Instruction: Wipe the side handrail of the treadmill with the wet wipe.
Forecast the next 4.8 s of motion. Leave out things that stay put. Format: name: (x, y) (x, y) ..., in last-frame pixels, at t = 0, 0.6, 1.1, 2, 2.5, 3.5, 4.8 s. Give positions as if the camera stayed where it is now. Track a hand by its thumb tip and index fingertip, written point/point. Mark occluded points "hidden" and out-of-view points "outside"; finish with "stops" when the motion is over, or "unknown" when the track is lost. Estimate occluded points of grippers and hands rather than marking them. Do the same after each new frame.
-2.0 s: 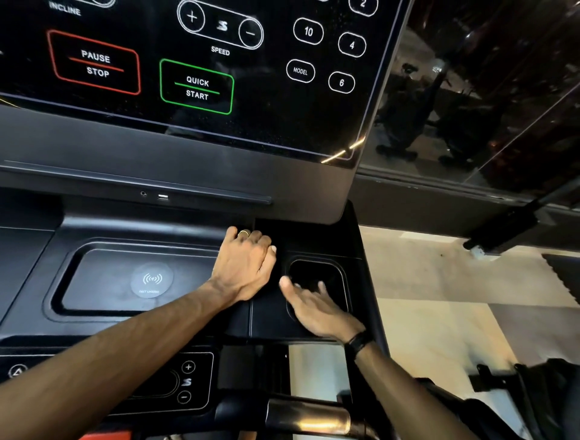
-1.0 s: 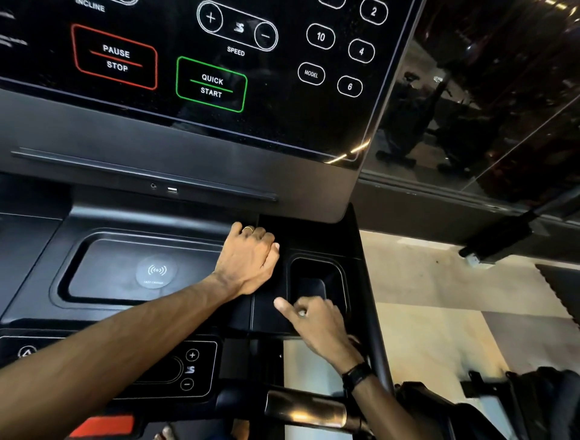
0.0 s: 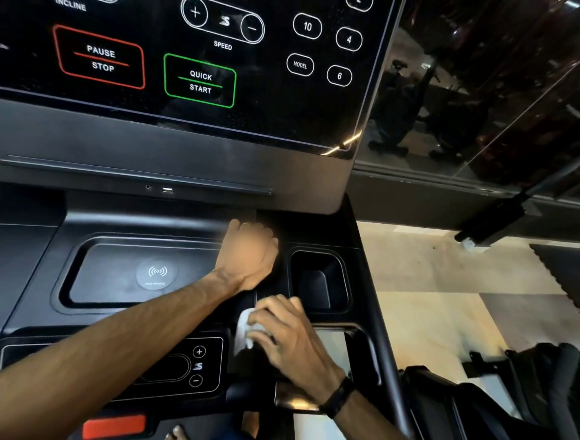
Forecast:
white wet wipe: (246, 330) (361, 339) (364, 356) (377, 356) (388, 367) (377, 307) (377, 297)
left hand: (272, 236)/(260, 246) (278, 242)/(263, 251) (279, 244)/(263, 252) (282, 247)/(267, 255) (314, 287)/(297, 289) (316, 278)/(304, 282) (311, 269)/(297, 270)
right hand: (256, 328)/(257, 325) (362, 348)/(371, 341) (349, 362)/(379, 356) (371, 352)/(402, 325) (394, 367)/(388, 359) (348, 303)/(361, 317) (363, 296)/(372, 297)

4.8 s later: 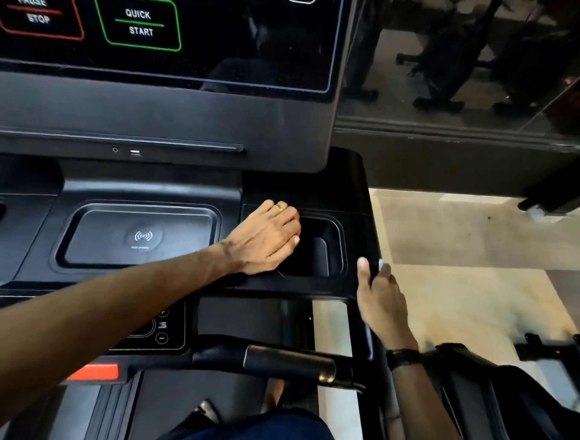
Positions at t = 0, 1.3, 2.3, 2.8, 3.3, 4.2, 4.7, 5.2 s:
white wet wipe: (382, 267) (350, 369) (207, 365) (264, 392) (281, 366) (213, 350) (151, 317) (115, 352)
left hand: (297, 235)/(286, 236) (188, 300)/(176, 325) (169, 325)/(189, 294) (168, 329)/(190, 291) (174, 325)/(186, 295) (124, 307)/(147, 307) (42, 294)/(63, 319) outside/(18, 311)
right hand: (363, 266)/(378, 267) (298, 383)/(334, 354) (135, 411)/(193, 366) (205, 376)/(287, 364) (249, 371)/(269, 339) (223, 354)/(206, 336) (116, 364)/(156, 311) (65, 406)/(132, 354)

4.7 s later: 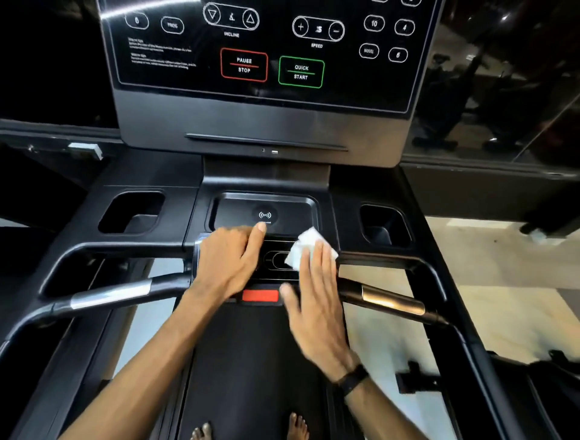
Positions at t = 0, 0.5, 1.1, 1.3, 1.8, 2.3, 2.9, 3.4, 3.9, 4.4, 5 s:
white wet wipe: (310, 249) (281, 278) (302, 251) (257, 239) (228, 260) (225, 274) (202, 248) (197, 232) (211, 237) (313, 259) (199, 279)
left hand: (262, 222)/(251, 251) (215, 225)/(221, 245) (216, 221)/(205, 255) (208, 221)/(222, 241) (180, 211)/(222, 218) (161, 230)/(171, 229) (158, 231)/(164, 224) (157, 234)/(165, 226) (160, 233)/(166, 228) stops
right hand: (291, 279)/(307, 249) (250, 313)/(289, 282) (269, 271)/(308, 246) (219, 286)/(259, 250) (193, 307)/(229, 264) (200, 316)/(231, 272) (170, 287)/(207, 245) (161, 271)/(198, 228) (184, 283)/(224, 240) (270, 279)/(317, 263) (162, 331)/(197, 284)

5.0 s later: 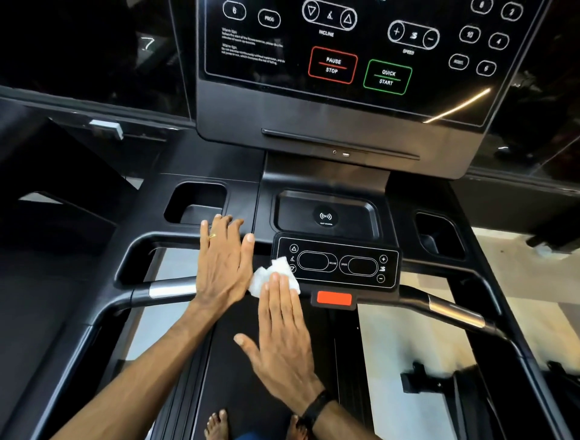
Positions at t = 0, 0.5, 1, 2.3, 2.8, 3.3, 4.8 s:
white wet wipe: (274, 278) (293, 285) (286, 233) (274, 233) (295, 229) (283, 257) (362, 295)
right hand: (240, 327)/(272, 283) (262, 324)/(291, 284) (249, 262)/(276, 228) (245, 256)/(268, 242) (268, 267)/(296, 227) (269, 306)/(278, 270) (363, 299)/(361, 299)

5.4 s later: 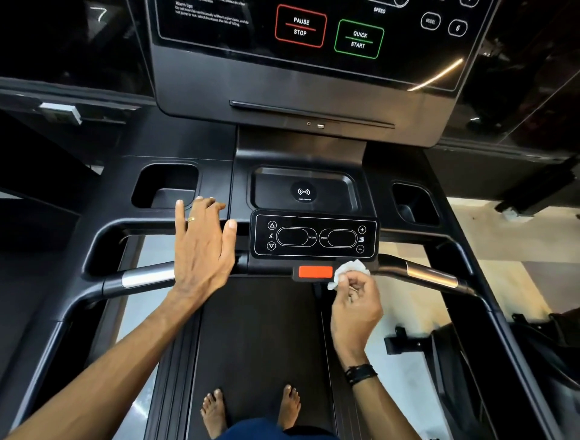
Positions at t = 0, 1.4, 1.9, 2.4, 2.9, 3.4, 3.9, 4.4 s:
white wet wipe: (349, 273) (436, 275) (436, 279) (404, 266) (438, 275) (475, 283) (497, 298) (521, 336)
left hand: (228, 218)/(220, 211) (312, 233)/(293, 211) (392, 240)/(351, 215) (397, 239)/(355, 235) (400, 234)/(361, 235) (422, 281)/(389, 260) (438, 299)/(434, 260) (506, 298)/(489, 254)
right hand: (346, 277)/(350, 276) (441, 285)/(437, 280) (429, 291)/(427, 281) (401, 288)/(404, 266) (425, 259)/(411, 265) (440, 290)/(469, 277) (464, 286)/(487, 293) (500, 322)/(510, 342)

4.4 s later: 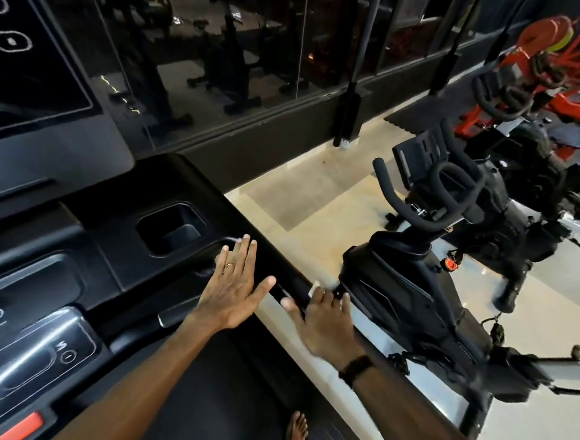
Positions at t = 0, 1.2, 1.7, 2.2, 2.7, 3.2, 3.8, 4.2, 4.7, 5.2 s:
white wet wipe: (316, 290) (333, 313) (367, 345) (371, 337) (306, 293) (364, 350) outside outside outside hidden
left hand: (272, 277)/(250, 238) (328, 271)/(326, 250) (328, 266)/(328, 252) (314, 236)/(326, 238) (320, 245)/(324, 253) (351, 281)/(350, 284) (418, 352)/(400, 330) (434, 362)/(404, 328) (403, 334)/(383, 314) (396, 317)/(372, 312)
right hand: (286, 298)/(321, 296) (269, 313)/(323, 332) (292, 324)/(352, 341) (336, 321)/(368, 337) (269, 296)/(312, 298) (359, 313)/(380, 342) (466, 431)/outside outside outside (396, 369)/(392, 384)

